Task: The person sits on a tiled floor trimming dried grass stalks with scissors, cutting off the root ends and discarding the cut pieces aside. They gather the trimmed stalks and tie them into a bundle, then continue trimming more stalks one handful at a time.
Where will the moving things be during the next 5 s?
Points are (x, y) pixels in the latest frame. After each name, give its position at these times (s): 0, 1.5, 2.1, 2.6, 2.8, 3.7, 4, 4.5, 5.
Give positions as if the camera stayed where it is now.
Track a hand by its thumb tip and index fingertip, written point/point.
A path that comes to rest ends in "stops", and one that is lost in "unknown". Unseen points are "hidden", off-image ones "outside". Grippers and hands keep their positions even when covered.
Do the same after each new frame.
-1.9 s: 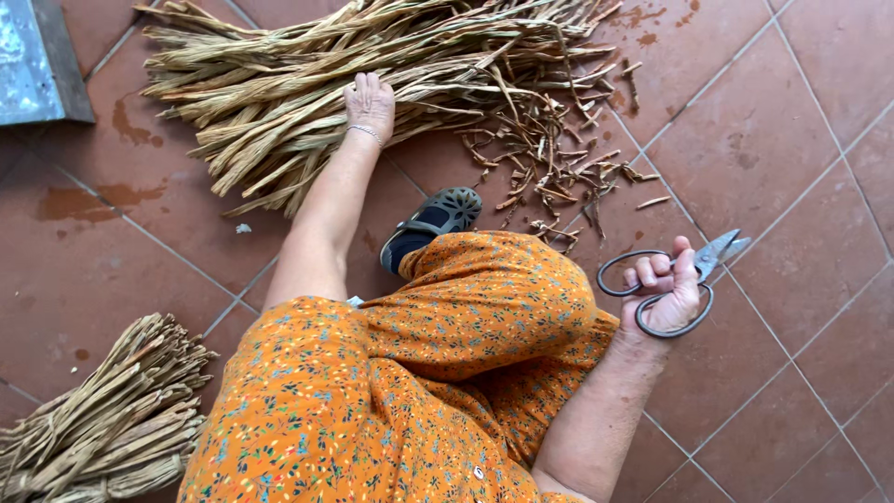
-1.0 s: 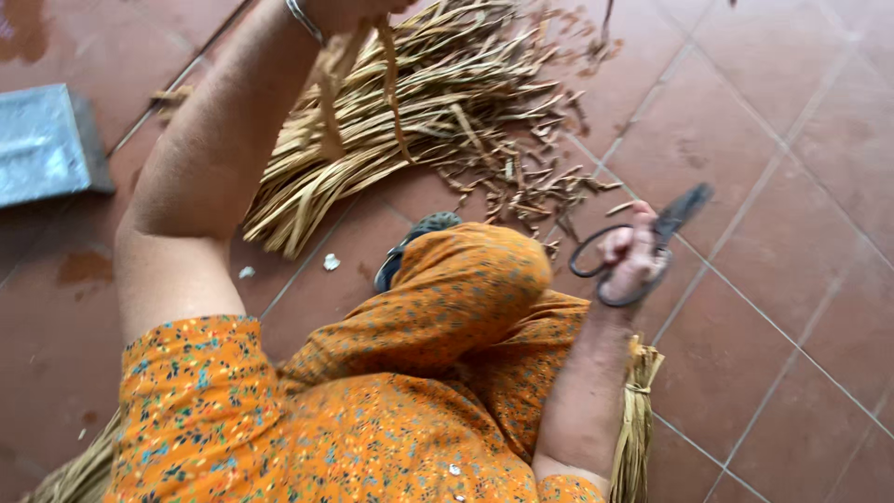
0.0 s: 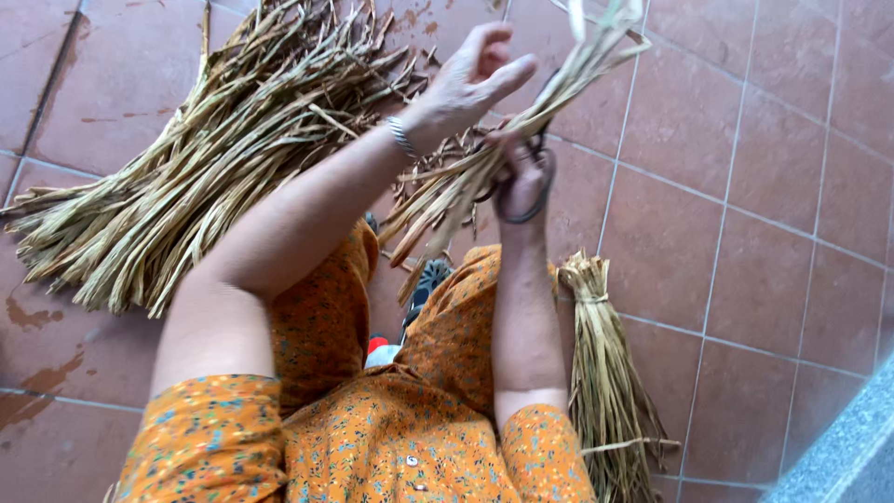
metal scissors: (531, 154) (583, 160) (589, 168) (574, 169) (571, 163) (485, 182) (482, 180) (463, 183) (514, 173)
handful of dried grass stalks: (514, 137) (540, 171) (547, 178) (537, 169) (517, 164) (442, 101) (453, 101) (440, 103) (445, 127)
left hand: (528, 73)/(516, 49) (471, 172)/(474, 178) (466, 201)/(466, 206) (494, 225)/(481, 213) (487, 206)/(483, 209) (465, 121)/(457, 100) (477, 131)/(471, 101) (461, 83)/(460, 80) (461, 144)/(469, 126)
right hand: (513, 135)/(505, 129) (592, 152)/(583, 131) (598, 158)/(587, 141) (569, 151)/(568, 134) (566, 141)/(561, 131) (470, 176)/(458, 168) (454, 175)/(455, 171) (434, 185)/(438, 182) (495, 160)/(495, 155)

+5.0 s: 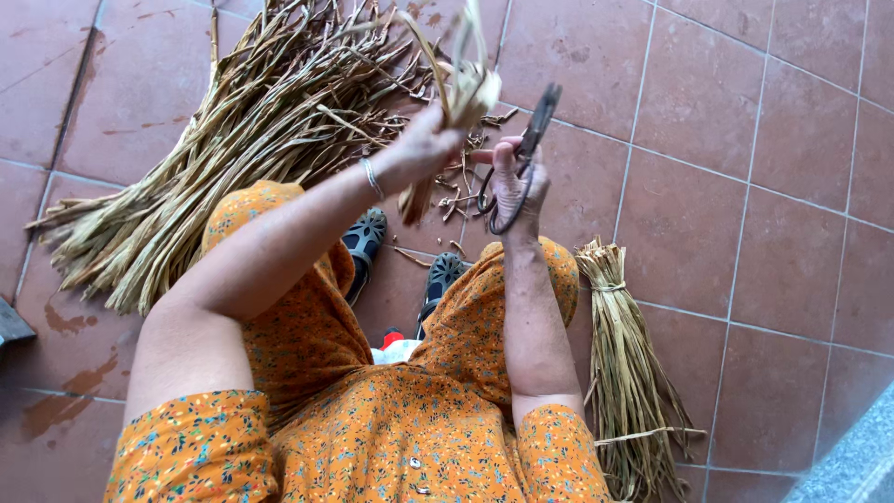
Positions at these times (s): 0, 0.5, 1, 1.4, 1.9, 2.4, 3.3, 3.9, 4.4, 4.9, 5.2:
metal scissors: (521, 161) (509, 157) (435, 206) (422, 234) (419, 223) (493, 185) (559, 179) (579, 187) (578, 182) (575, 183) (589, 183)
handful of dried grass stalks: (450, 119) (487, 153) (432, 112) (414, 85) (406, 57) (437, 64) (459, 121) (457, 130) (450, 122) (448, 123) (440, 123)
left hand: (467, 135)/(474, 117) (473, 162)/(486, 164) (435, 65)/(441, 75) (417, 12)/(426, 40) outside/(436, 4) (462, 76)/(461, 78) (462, 147)/(472, 143) (456, 146)/(458, 154) (453, 131)/(452, 142) (451, 131)/(446, 140) (449, 136)/(434, 143)
right hand: (501, 149)/(502, 144) (481, 155)/(493, 148) (429, 211)/(440, 196) (423, 233)/(425, 220) (406, 244)/(423, 210) (481, 180)/(480, 165) (586, 172)/(543, 154) (607, 177)/(555, 174) (604, 182)/(560, 152) (592, 180)/(550, 172) (589, 176)/(564, 166)

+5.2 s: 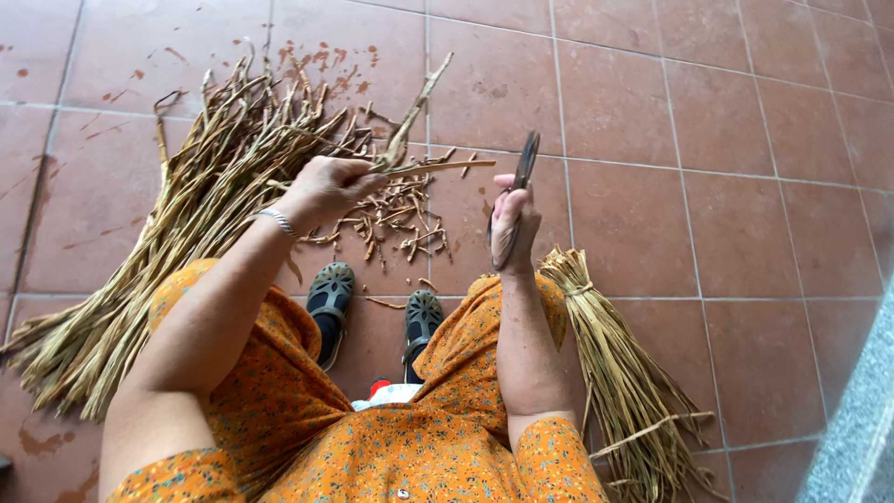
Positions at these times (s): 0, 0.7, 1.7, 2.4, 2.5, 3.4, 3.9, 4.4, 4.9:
metal scissors: (515, 196) (448, 213) (526, 202) (437, 227) (420, 233) (450, 221) (429, 201) (449, 187) (652, 299)
handful of dried grass stalks: (370, 170) (371, 195) (356, 192) (325, 142) (325, 141) (323, 134) (408, 157) (438, 159) (615, 276)
left hand: (381, 180)/(370, 190) (397, 203)/(385, 196) (369, 203)/(372, 190) (339, 147)/(346, 160) (337, 147)/(347, 155) (316, 129)/(343, 157) (387, 152)/(416, 142) (427, 189)/(427, 179) (425, 179)/(426, 140)
right hand: (512, 189)/(492, 185) (437, 205)/(438, 204) (551, 183)/(506, 191) (463, 204)/(411, 219) (448, 210)/(395, 226) (479, 199)/(435, 205) (414, 191)/(412, 182) (426, 171)/(424, 169) (644, 274)/(631, 273)

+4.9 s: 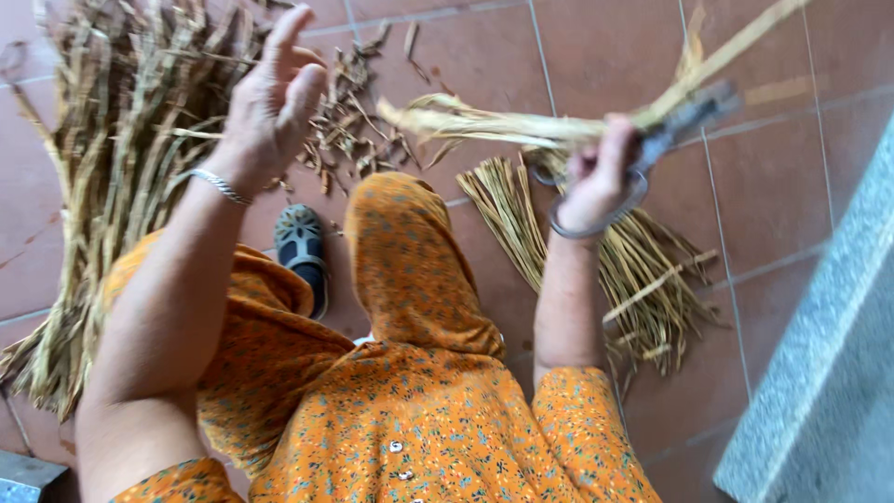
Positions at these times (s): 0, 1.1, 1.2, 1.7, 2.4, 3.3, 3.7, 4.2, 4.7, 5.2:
metal scissors: (636, 156) (566, 359) (568, 362) (552, 285) (529, 197) (478, 41) outside (320, 25) (317, 23) (324, 20)
handful of dried grass stalks: (594, 133) (527, 274) (514, 262) (514, 262) (514, 262) hidden hidden hidden hidden hidden
handful of dried grass stalks: hidden hidden hidden hidden hidden hidden (139, 244) (137, 242) (145, 235) (122, 222)
left hand: (322, 76)/(302, 17) (369, 129)/(376, 92) (365, 137)/(372, 107) (344, 142)/(352, 128) (307, 130)/(306, 112) (23, 268)/(24, 265) (152, 244)/(131, 244) (146, 236)/(120, 238) (151, 244)/(121, 235) (137, 229)/(136, 230)
right hand: (622, 128)/(608, 130) (603, 341)/(567, 342) (602, 347)/(564, 351) (553, 271)/(551, 272) (533, 197)/(538, 185) (461, 21)/(463, 27) outside outside/(290, 9) outside/(291, 9) outside/(303, 4)

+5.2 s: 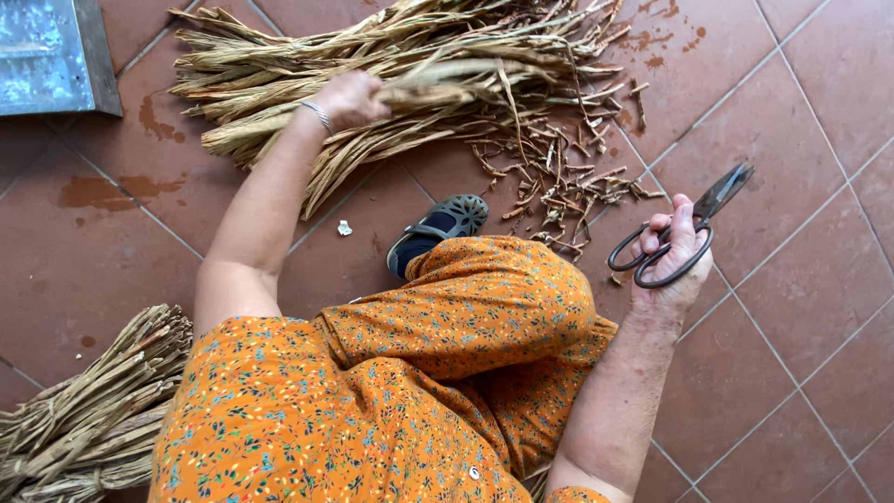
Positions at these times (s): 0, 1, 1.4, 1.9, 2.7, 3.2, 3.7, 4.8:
metal scissors: (680, 231) (695, 264) (691, 254) (733, 284) (608, 284) (662, 310) (704, 315) (683, 307)
handful of dried grass stalks: (391, 95) (489, 11) (692, 166) (726, 258) (694, 172) (697, 154) (671, 199) (670, 227)
left hand: (392, 113)/(387, 107) (632, 9)/outside (701, 194)/(695, 188) (665, 260)/(655, 251) (752, 152)/(764, 145) (717, 182)/(720, 172) (673, 232)/(684, 224) (661, 247)/(673, 237)
right hand: (690, 209)/(680, 203) (728, 253)/(681, 227) (745, 263)/(702, 217) (720, 263)/(705, 261) (586, 262)/(598, 239) (662, 293)/(674, 260) (717, 303)/(726, 277) (697, 300)/(683, 279)

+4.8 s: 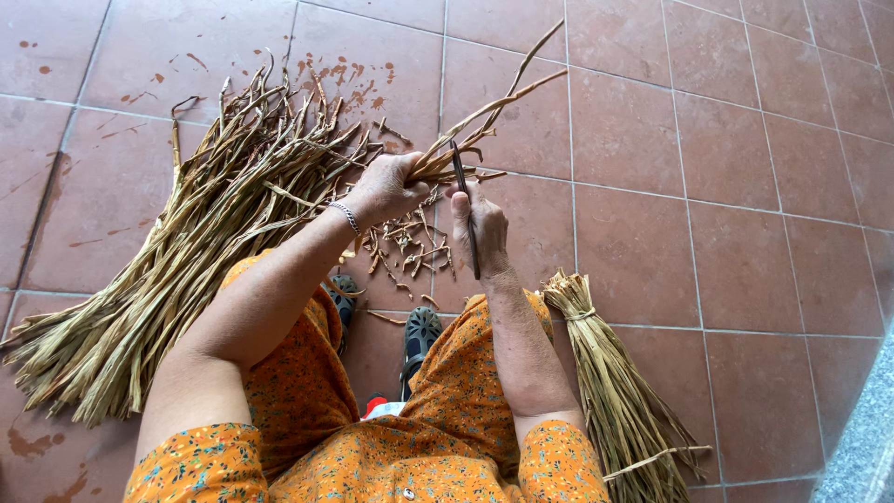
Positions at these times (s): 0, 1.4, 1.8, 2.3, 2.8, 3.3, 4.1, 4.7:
metal scissors: (465, 205) (527, 195) (546, 197) (547, 198) (525, 209) (472, 210) (474, 201) (493, 200)
handful of dried grass stalks: (416, 170) (415, 173) (403, 181) (400, 187) (382, 151) (377, 141) (382, 147) (387, 144)
left hand: (424, 185)/(427, 174) (426, 184)/(429, 176) (413, 190)/(412, 193) (409, 197)/(402, 206) (402, 161)/(410, 158) (396, 146)/(407, 143) (401, 151)/(413, 156) (383, 116)/(406, 149)
right hand: (457, 193)/(454, 191) (548, 173)/(513, 175) (573, 180)/(532, 170) (568, 184)/(529, 184) (535, 208)/(504, 196) (477, 193)/(448, 197) (484, 187)/(454, 187) (481, 180)/(467, 183)

